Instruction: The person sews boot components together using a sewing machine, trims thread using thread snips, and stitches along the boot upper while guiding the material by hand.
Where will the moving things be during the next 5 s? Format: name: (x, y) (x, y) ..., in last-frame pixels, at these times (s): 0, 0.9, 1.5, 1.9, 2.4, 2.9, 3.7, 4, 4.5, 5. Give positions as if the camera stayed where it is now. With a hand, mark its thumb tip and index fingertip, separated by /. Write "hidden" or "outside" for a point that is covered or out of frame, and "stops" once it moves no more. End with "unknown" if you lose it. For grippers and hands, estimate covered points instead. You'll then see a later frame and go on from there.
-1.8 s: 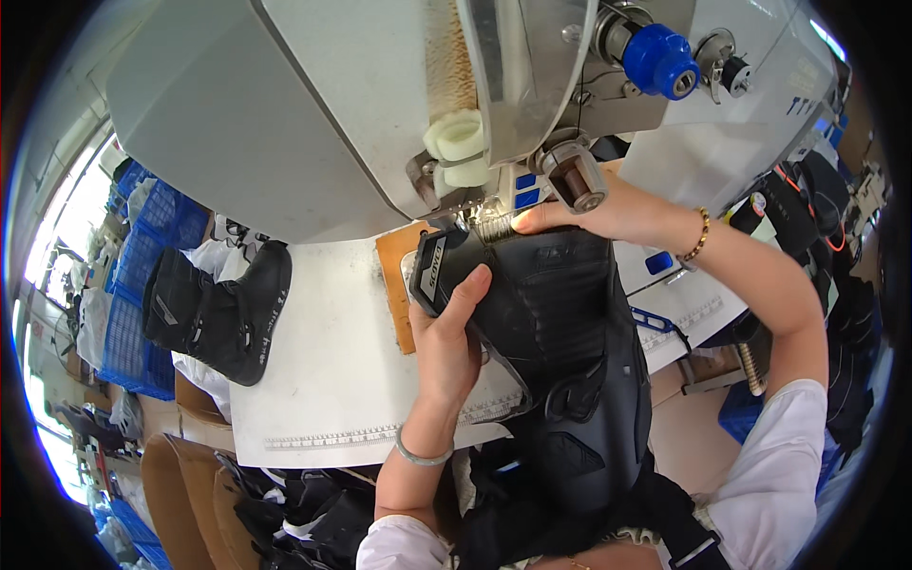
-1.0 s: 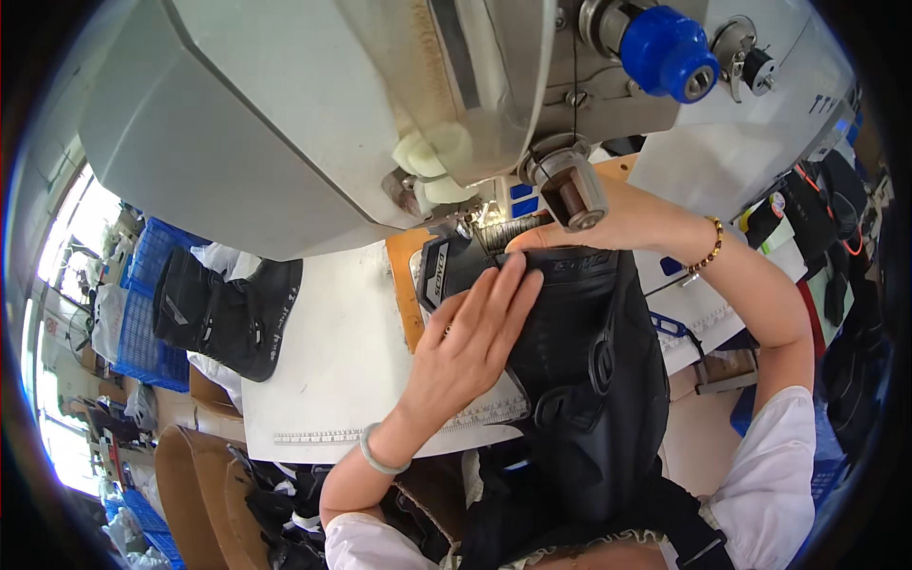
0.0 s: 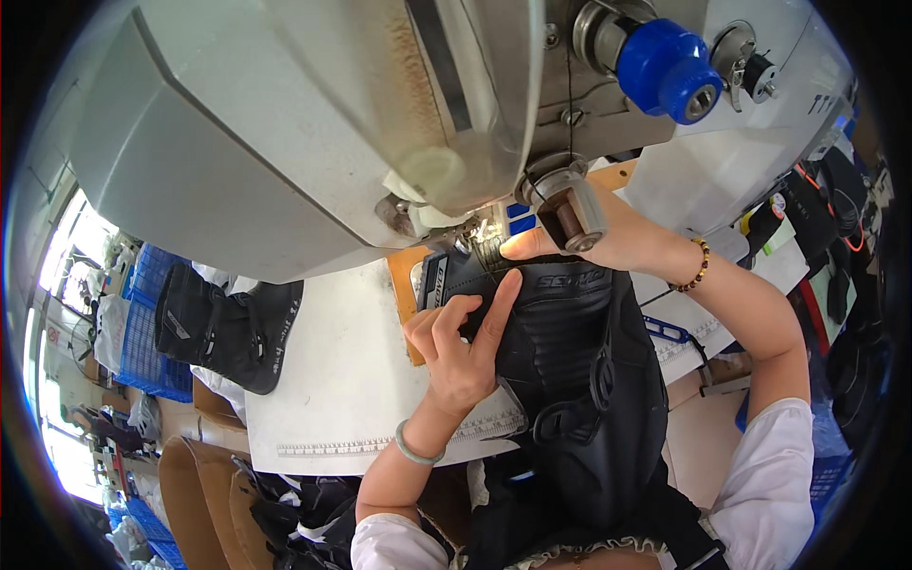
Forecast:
black boot upper with buckles: (573, 373) (562, 378) (556, 373) (569, 374) (557, 389) (565, 382) (566, 377) (566, 387) (566, 382) (559, 380)
left hand: (495, 322)/(505, 279) (431, 333)/(454, 339) (466, 301)/(472, 282) (477, 313)/(479, 325) (494, 343)/(525, 296) (473, 324)/(501, 275) (467, 329)/(486, 275) (471, 323)/(483, 277) (458, 324)/(484, 273) (468, 353)/(495, 295)
right hand: (514, 248)/(544, 254) (509, 265)/(554, 249) (514, 237)/(529, 232) (531, 256)/(551, 246) (541, 283)/(519, 270) (527, 269)/(501, 248) (518, 260)/(529, 241) (509, 268)/(523, 264) (504, 248)/(521, 243) (507, 257)/(525, 236)

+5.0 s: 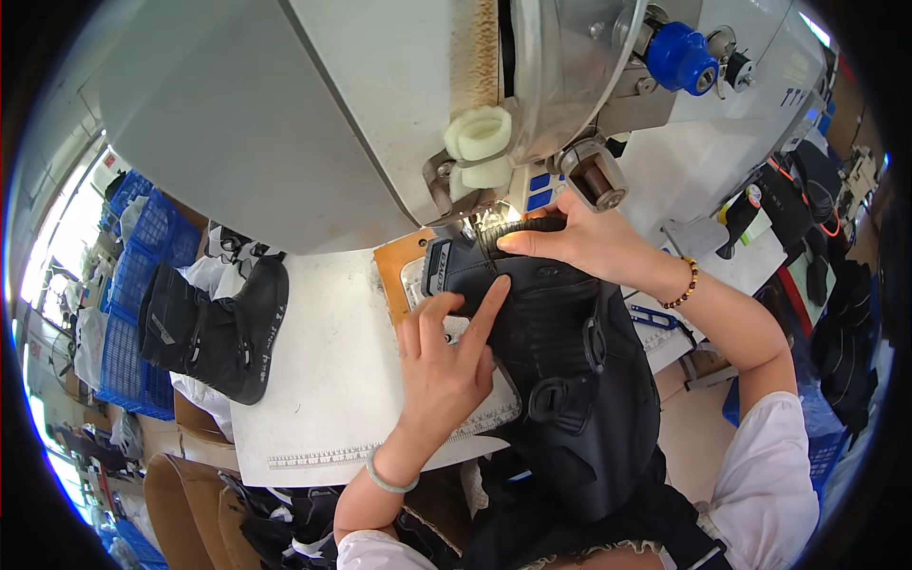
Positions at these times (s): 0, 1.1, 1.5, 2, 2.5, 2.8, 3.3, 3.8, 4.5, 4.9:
left hand: (470, 345)/(498, 282) (486, 305)/(496, 266) (482, 301)/(496, 266) (476, 297)/(493, 257) (475, 303)/(492, 263) (475, 302)/(491, 260) (472, 294)/(491, 260) (469, 296)/(485, 255) (468, 292)/(487, 253) (464, 343)/(484, 283)
right hand: (509, 244)/(523, 226) (506, 239)/(519, 232) (505, 237)/(513, 235) (513, 236)/(516, 228) (549, 189)/(560, 190) (529, 217)/(534, 219) (515, 233)/(515, 234) (511, 216)/(515, 217) (519, 216)/(521, 221) (512, 245)/(537, 226)

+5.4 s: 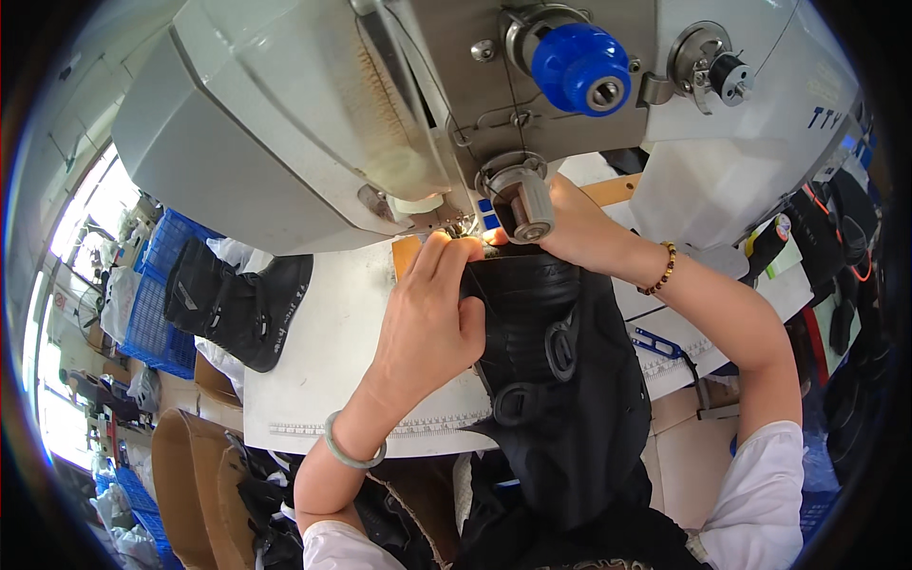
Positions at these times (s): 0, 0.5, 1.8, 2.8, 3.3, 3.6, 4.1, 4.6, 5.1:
left hand: (459, 304)/(472, 259) (446, 326)/(452, 338) (481, 314)/(500, 281) (481, 307)/(494, 281) stops
right hand: (497, 234)/(525, 235) (503, 234)/(514, 222) (514, 231)/(530, 237) (504, 224)/(522, 239) (502, 224)/(517, 243) (504, 218)/(513, 235) (509, 212)/(523, 234) (507, 210)/(529, 210) (509, 229)/(524, 225)

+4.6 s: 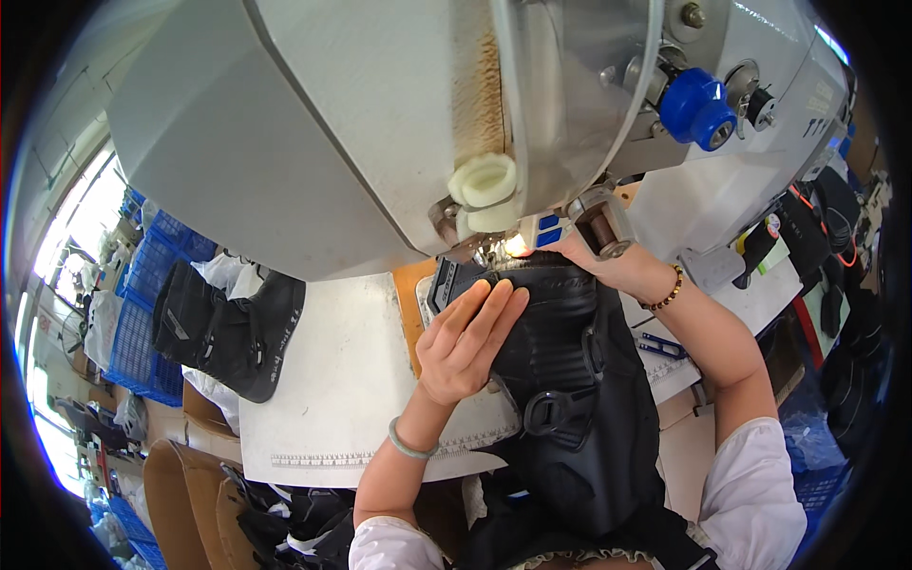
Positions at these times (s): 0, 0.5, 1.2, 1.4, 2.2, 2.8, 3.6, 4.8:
right hand: (531, 226)/(545, 225) (530, 245)/(539, 240) (538, 236)/(546, 222) (537, 240)/(546, 222) (548, 242)/(546, 227) (539, 232)/(549, 214) (544, 231)/(547, 214) (537, 225)/(550, 222)

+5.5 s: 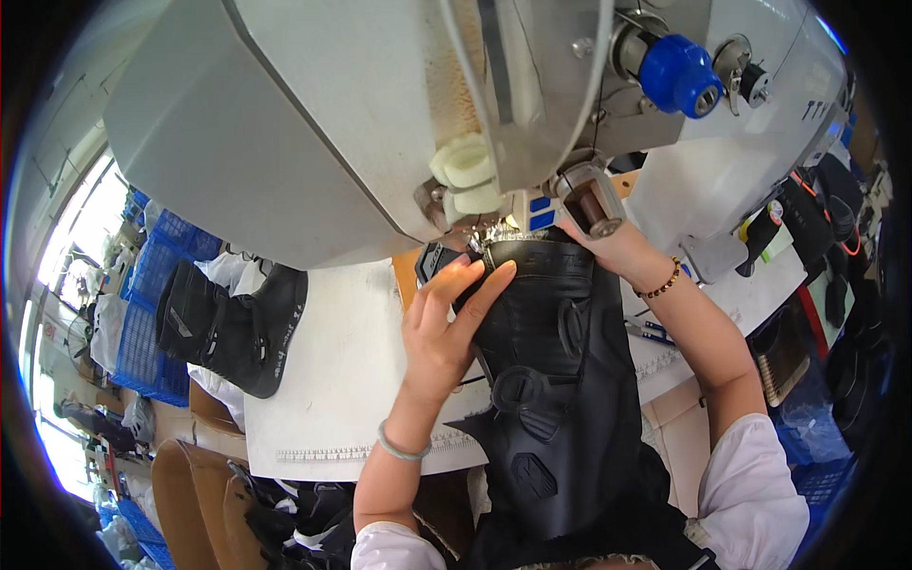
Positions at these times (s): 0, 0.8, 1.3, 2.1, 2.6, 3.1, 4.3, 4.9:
black boot upper with buckles: (544, 370) (468, 370) (469, 370) (483, 371) (443, 365) (438, 358) stops
left hand: (477, 305)/(502, 270) (480, 285)/(431, 284) (481, 280)/(452, 280) (498, 277)/(475, 277) (487, 277)/(467, 261) (422, 277)/(396, 272) (513, 330)/(492, 280) (511, 320)/(488, 276)
right hand: (530, 209)/(541, 219) (513, 257)/(547, 287) (513, 263)/(538, 287) (520, 250)/(545, 277) (516, 259)/(527, 290) (507, 281)/(514, 309) (511, 314)/(502, 297) (510, 309)/(496, 295)

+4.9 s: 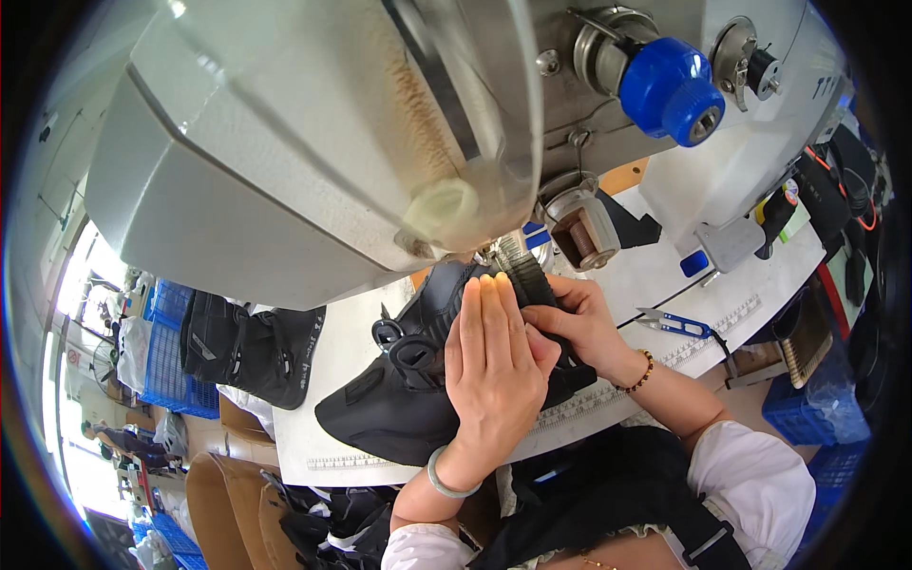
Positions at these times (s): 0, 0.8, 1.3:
black boot upper with buckles: (447, 365) (466, 370) (467, 369)
right hand: (521, 315)/(508, 301) (536, 336)/(515, 308) (531, 332)/(510, 308)

